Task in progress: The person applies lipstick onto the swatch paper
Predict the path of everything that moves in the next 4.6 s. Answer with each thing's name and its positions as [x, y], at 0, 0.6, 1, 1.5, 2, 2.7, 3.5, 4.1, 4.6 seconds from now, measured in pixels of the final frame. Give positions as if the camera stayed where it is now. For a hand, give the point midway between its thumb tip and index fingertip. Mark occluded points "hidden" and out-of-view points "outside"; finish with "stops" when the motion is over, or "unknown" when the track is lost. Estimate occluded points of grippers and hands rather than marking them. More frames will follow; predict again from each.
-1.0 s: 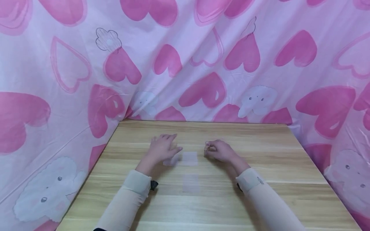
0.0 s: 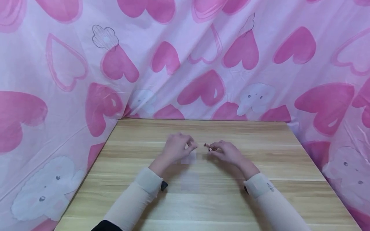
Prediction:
rose-gold lipstick tube: [209, 148] [211, 137] [211, 136] [206, 134] [203, 133] [202, 134] stops
clear lipstick cap: [194, 143] hidden hidden hidden [205, 157] stops
left hand: [196, 146] [208, 159] [209, 158] [207, 135] [204, 131] [202, 130] stops
right hand: [209, 152] [209, 142] [209, 141] [205, 139] [202, 138] [201, 137] stops

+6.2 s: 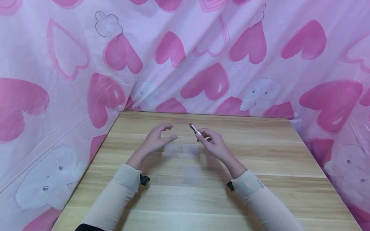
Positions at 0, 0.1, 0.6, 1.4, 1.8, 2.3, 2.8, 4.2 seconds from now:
rose-gold lipstick tube: [197, 132] [195, 132] [189, 137] [182, 143] [179, 144] stops
left hand: [175, 132] [170, 139] [168, 148] unknown
right hand: [196, 135] [195, 137] [189, 142] [182, 146] [178, 146] stops

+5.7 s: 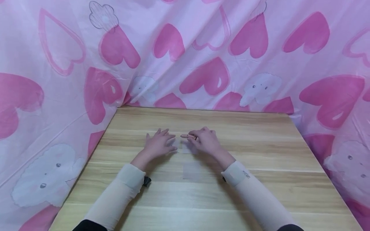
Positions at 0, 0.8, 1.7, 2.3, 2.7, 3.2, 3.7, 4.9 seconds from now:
rose-gold lipstick tube: [188, 137] [197, 139] [196, 141] [196, 142] stops
left hand: [176, 142] [186, 147] stops
right hand: [188, 138] [196, 139] [195, 142] [194, 144] [195, 146] [194, 148] [194, 150] [195, 146]

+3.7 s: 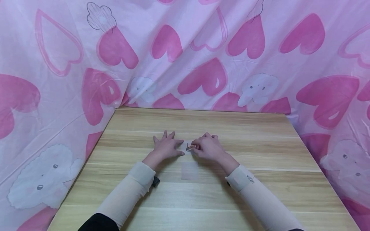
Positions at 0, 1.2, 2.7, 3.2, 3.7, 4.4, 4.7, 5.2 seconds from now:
rose-gold lipstick tube: [194, 147] [194, 145] [197, 157] [196, 162] [195, 162] [196, 165] [196, 162] [196, 165]
right hand: [192, 150] [193, 146] [197, 159] [195, 163] [195, 165] [195, 167] [195, 164] [195, 168]

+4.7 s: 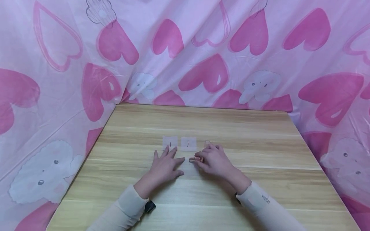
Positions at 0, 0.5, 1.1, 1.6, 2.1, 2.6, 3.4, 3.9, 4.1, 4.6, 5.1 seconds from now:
rose-gold lipstick tube: [197, 159] [196, 162] [195, 166] [195, 168] [195, 169] [194, 168] [194, 168] [195, 164] [195, 160] [198, 150] [199, 145]
left hand: [185, 167] [185, 167] [185, 167] [185, 167] [185, 168] [185, 168] [185, 169] [184, 167] [185, 164] [192, 154] [199, 144]
right hand: [195, 162] [195, 165] [194, 169] [194, 171] [194, 172] [194, 171] [194, 170] [195, 166] [195, 163] [199, 153] [200, 149]

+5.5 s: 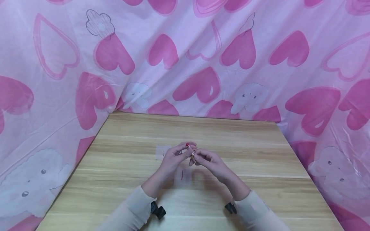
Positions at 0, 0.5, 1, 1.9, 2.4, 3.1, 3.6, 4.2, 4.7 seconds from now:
rose-gold lipstick tube: [193, 153] [193, 148] [194, 146] [197, 152] [197, 149] [199, 150] [201, 146] [205, 146] [206, 145]
left hand: [195, 149] [195, 147] [195, 144] [200, 149] [200, 146] [201, 145] [198, 139] [203, 152] [200, 135]
right hand: [193, 159] [193, 154] [194, 151] [196, 155] [196, 154] [197, 153] [200, 150] [205, 150] [205, 148]

